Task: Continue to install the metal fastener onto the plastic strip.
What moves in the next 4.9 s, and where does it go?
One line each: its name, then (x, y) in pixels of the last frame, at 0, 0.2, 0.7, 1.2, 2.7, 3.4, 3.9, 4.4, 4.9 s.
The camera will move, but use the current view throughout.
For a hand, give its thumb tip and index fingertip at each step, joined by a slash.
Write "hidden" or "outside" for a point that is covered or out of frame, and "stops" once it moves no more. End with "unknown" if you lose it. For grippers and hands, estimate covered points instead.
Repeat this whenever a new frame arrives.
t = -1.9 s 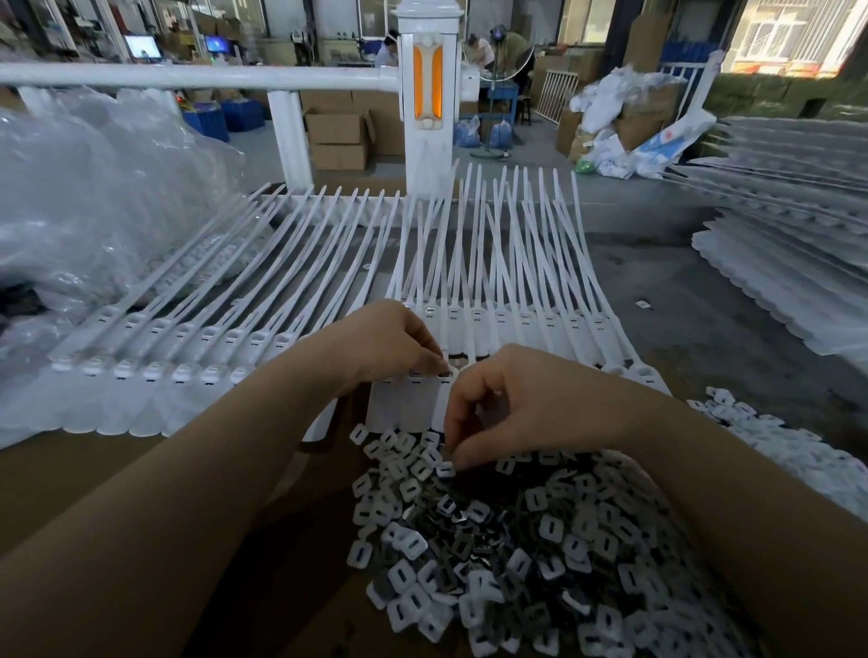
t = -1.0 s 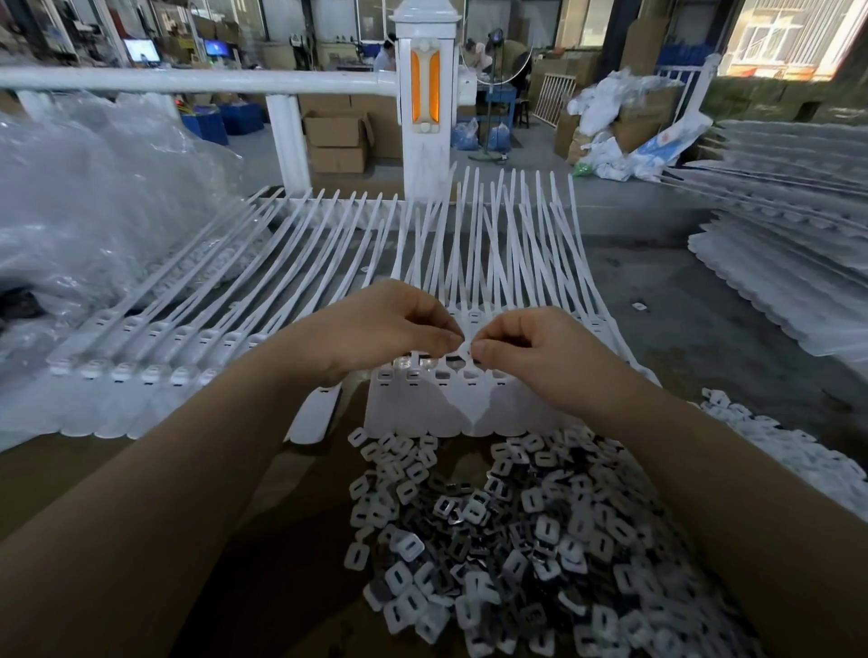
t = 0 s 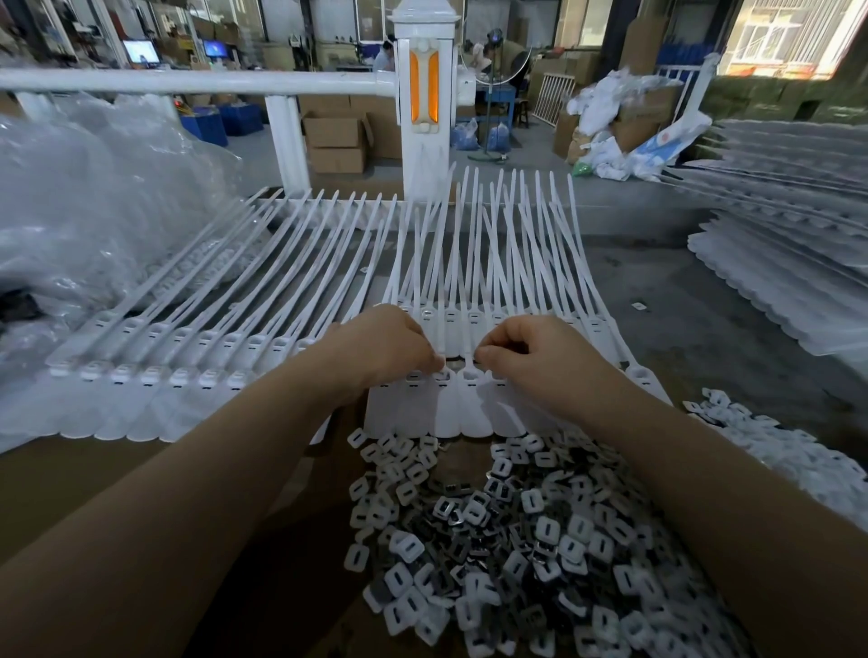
small metal fastener: hidden hidden hidden hidden (449, 371) (474, 327) (480, 333) (475, 365) (474, 375)
left hand: (446, 360)/(434, 369) (446, 360)/(437, 367) (452, 369)/(435, 368) (446, 373)/(433, 362) (451, 333)/(442, 341) (474, 333)/(472, 342) (477, 330)/(475, 339) (478, 356)/(468, 363) (481, 371)/(467, 368)
right hand: (473, 345)/(471, 354) (473, 346)/(471, 355) (473, 347)/(469, 358) (435, 424)/(432, 417) (447, 385)/(445, 371) (471, 336)/(479, 321) (482, 319)/(478, 326) (485, 326)/(482, 331) (485, 329)/(481, 331)

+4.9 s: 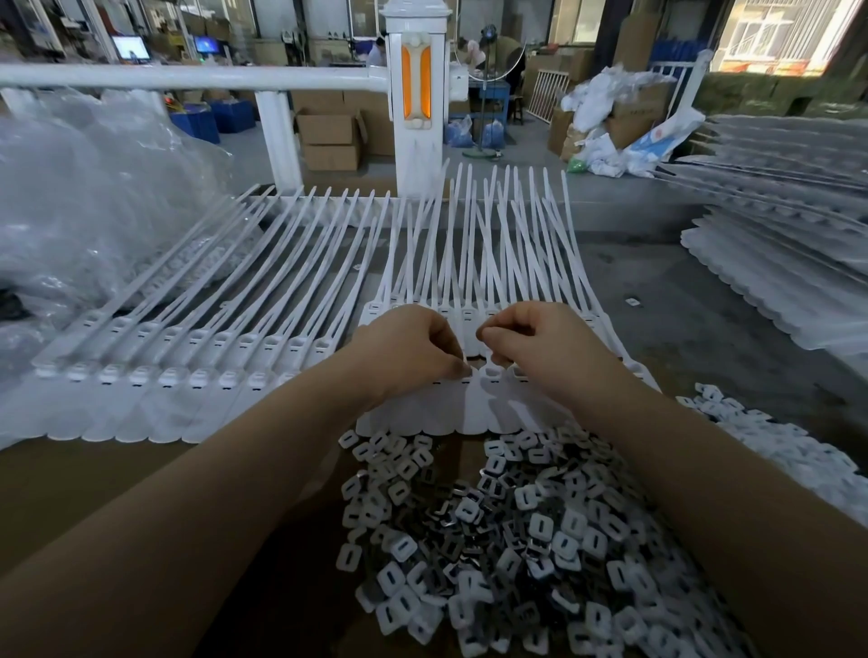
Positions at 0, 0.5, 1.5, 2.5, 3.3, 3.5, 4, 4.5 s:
sheet of white plastic seal strips: (488, 339) (489, 340) (488, 338) (464, 339) stops
small metal fastener: hidden hidden (446, 486) (464, 352) (456, 345) (460, 336) (469, 339) (467, 363)
small metal fastener: hidden hidden hidden (466, 355) (472, 394) stops
left hand: (475, 368)/(460, 365) (458, 372)/(475, 371) (457, 374)/(460, 367) (458, 343)/(458, 351) (459, 342)/(455, 358) (458, 332)/(459, 345) (467, 333)/(463, 343) (469, 355)/(460, 363)
right hand: (478, 326)/(474, 328) (480, 326)/(475, 330) (443, 474)/(433, 472) (470, 337)/(466, 344) (456, 345)/(456, 341) (465, 329)/(465, 336) (468, 327)/(468, 338) (482, 339)/(467, 340)

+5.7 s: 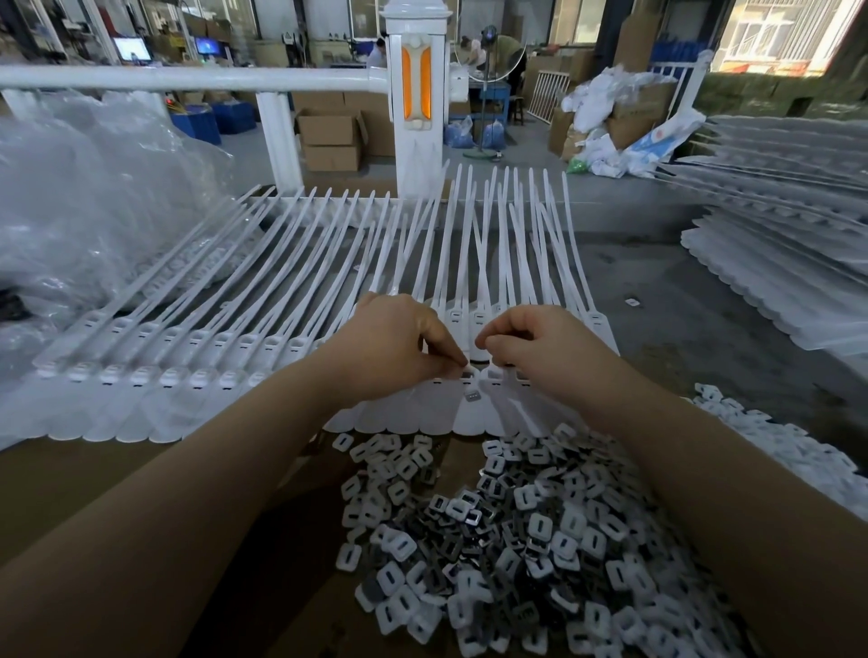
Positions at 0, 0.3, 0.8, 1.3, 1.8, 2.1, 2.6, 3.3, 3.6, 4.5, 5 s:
small metal fastener: hidden hidden hidden hidden hidden (424, 485) (468, 334) (462, 335) (469, 344) (495, 369) (493, 372)
left hand: (472, 371)/(478, 363) (481, 387)/(483, 379) (483, 402)/(480, 390) (461, 388)/(468, 384) (458, 370)/(463, 369) (459, 371)/(463, 369) (462, 344)/(470, 357) (459, 348)/(460, 351) (459, 351)/(463, 353) (457, 375)/(461, 363) (456, 375)/(457, 365)
right hand: (484, 337)/(471, 343) (485, 334)/(474, 339) (483, 336)/(472, 340) (453, 418)/(451, 411) (425, 475)/(400, 458) (426, 479)/(410, 470) (473, 335)/(476, 335) (478, 331)/(471, 330) (472, 328)/(468, 335) (499, 356)/(498, 362) (487, 373)/(494, 377)

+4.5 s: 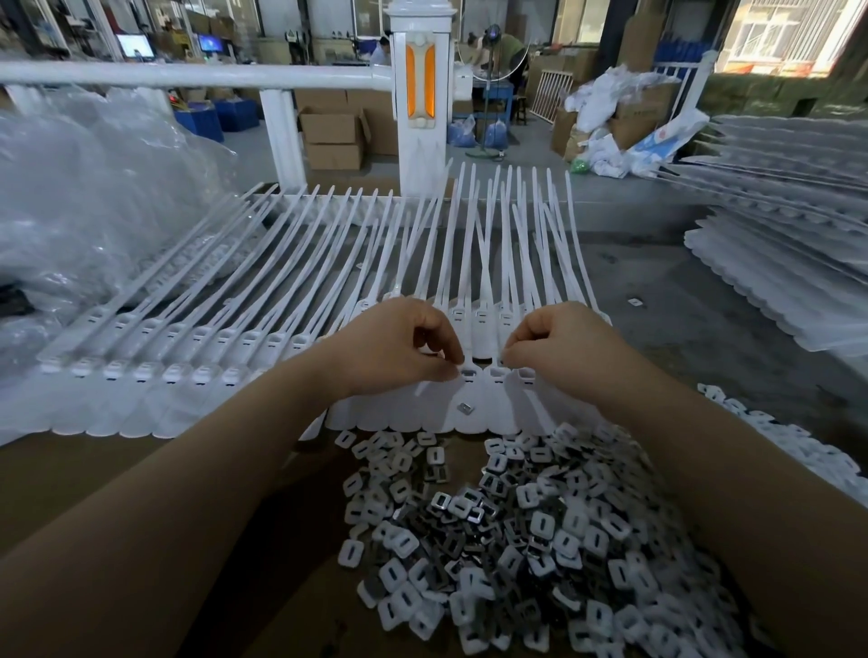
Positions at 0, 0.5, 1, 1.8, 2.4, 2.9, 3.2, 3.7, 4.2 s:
small metal fastener: hidden hidden hidden (400, 464) (461, 329) (457, 343) (440, 361) (441, 369) hidden
left hand: (459, 373)/(463, 361) (458, 374)/(459, 364) (446, 358)/(455, 354) (443, 352)/(453, 346) (459, 318)/(464, 339) (459, 337)/(452, 350) (442, 344)/(436, 358) (447, 354)/(440, 359) (443, 370)/(433, 363)
right hand: (501, 355)/(499, 361) (489, 372)/(495, 376) (500, 358)/(493, 365) (398, 465)/(376, 452) (475, 333)/(480, 328) (468, 340)/(467, 343) (473, 355)/(478, 355) (471, 355)/(479, 356) (437, 393)/(434, 389)

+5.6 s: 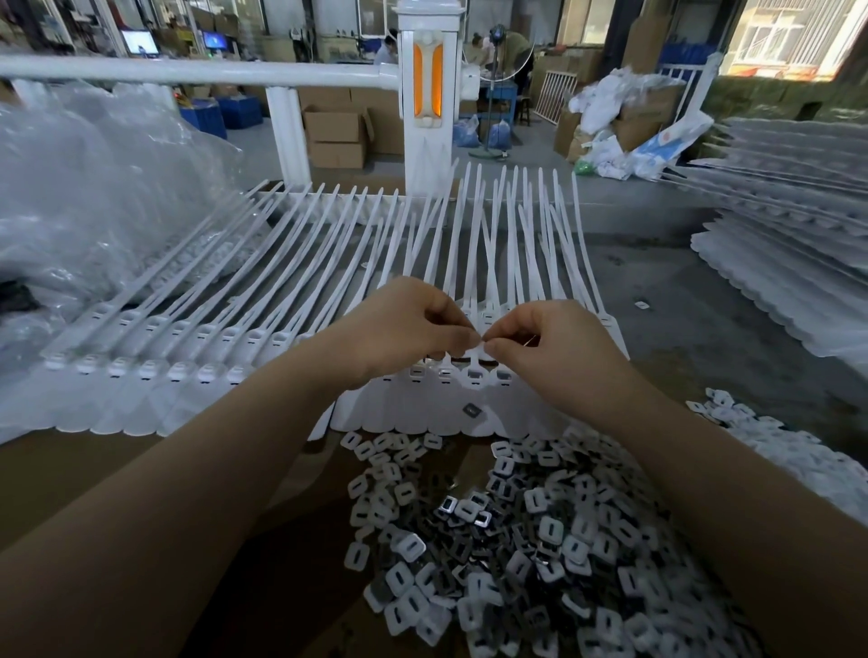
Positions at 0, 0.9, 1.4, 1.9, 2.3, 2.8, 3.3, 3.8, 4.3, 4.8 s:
small metal fastener: (481, 339) (478, 369) (475, 376) hidden hidden hidden hidden hidden hidden hidden
small metal fastener: hidden hidden hidden hidden (428, 432) (498, 350) (488, 366) (506, 375) (505, 377) hidden
left hand: (478, 334)/(474, 340) (485, 368)/(468, 371) (483, 373)/(460, 346) (462, 364)/(459, 356) (453, 364)/(459, 358) (462, 355)/(463, 350) (467, 361)/(484, 362) (472, 369)/(511, 364) (462, 363)/(501, 370) (462, 370)/(484, 372)
right hand: (480, 340)/(479, 346) (494, 332)/(492, 340) (486, 333)/(481, 341) (429, 450)/(404, 430) (430, 422)/(418, 422) (500, 343)/(489, 344) (505, 363)/(488, 368) (522, 339)/(505, 334) (498, 361)/(492, 365) (459, 436)/(455, 419)

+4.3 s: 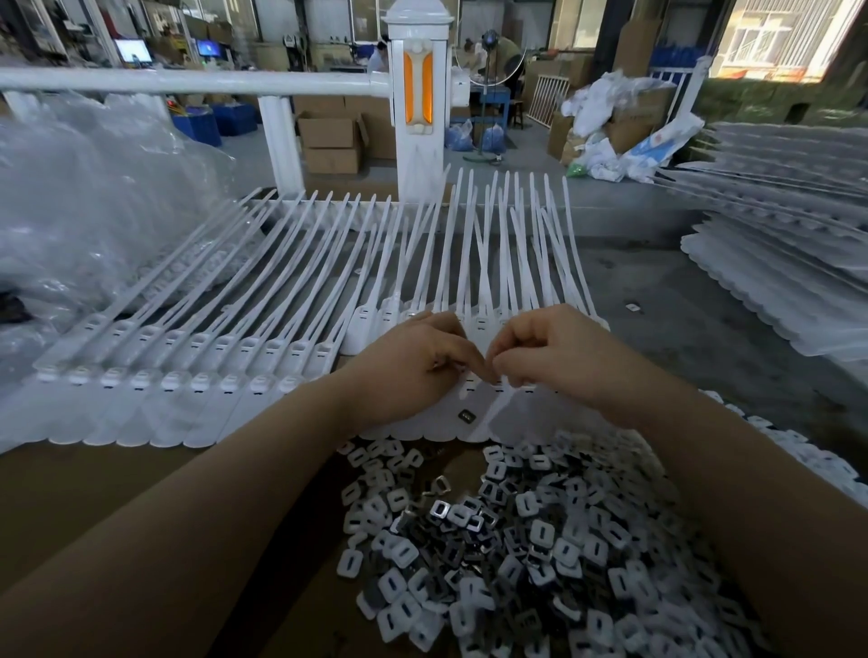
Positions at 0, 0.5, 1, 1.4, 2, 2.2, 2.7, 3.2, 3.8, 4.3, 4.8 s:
small metal fastener: (467, 417) (455, 424) (456, 430) (457, 434) stops
small metal fastener: hidden hidden hidden (438, 479) (462, 350) (487, 337) (478, 336) (499, 350) (505, 378) stops
left hand: (454, 367)/(492, 373) (454, 374)/(475, 375) (440, 366)/(469, 371) (444, 364)/(481, 370) (451, 363)/(473, 369) (475, 339)/(488, 347) (481, 337)/(483, 347) (483, 353)/(483, 351) (475, 357)/(470, 350) stops
right hand: (488, 364)/(482, 369) (450, 440)/(446, 422) (449, 448)/(444, 426) (435, 487)/(410, 464) (462, 349)/(461, 355) (494, 326)/(491, 333) (485, 328)/(473, 329) (500, 339)/(504, 358) (499, 370)/(505, 380) (506, 368)/(506, 372) (513, 362)/(510, 370)

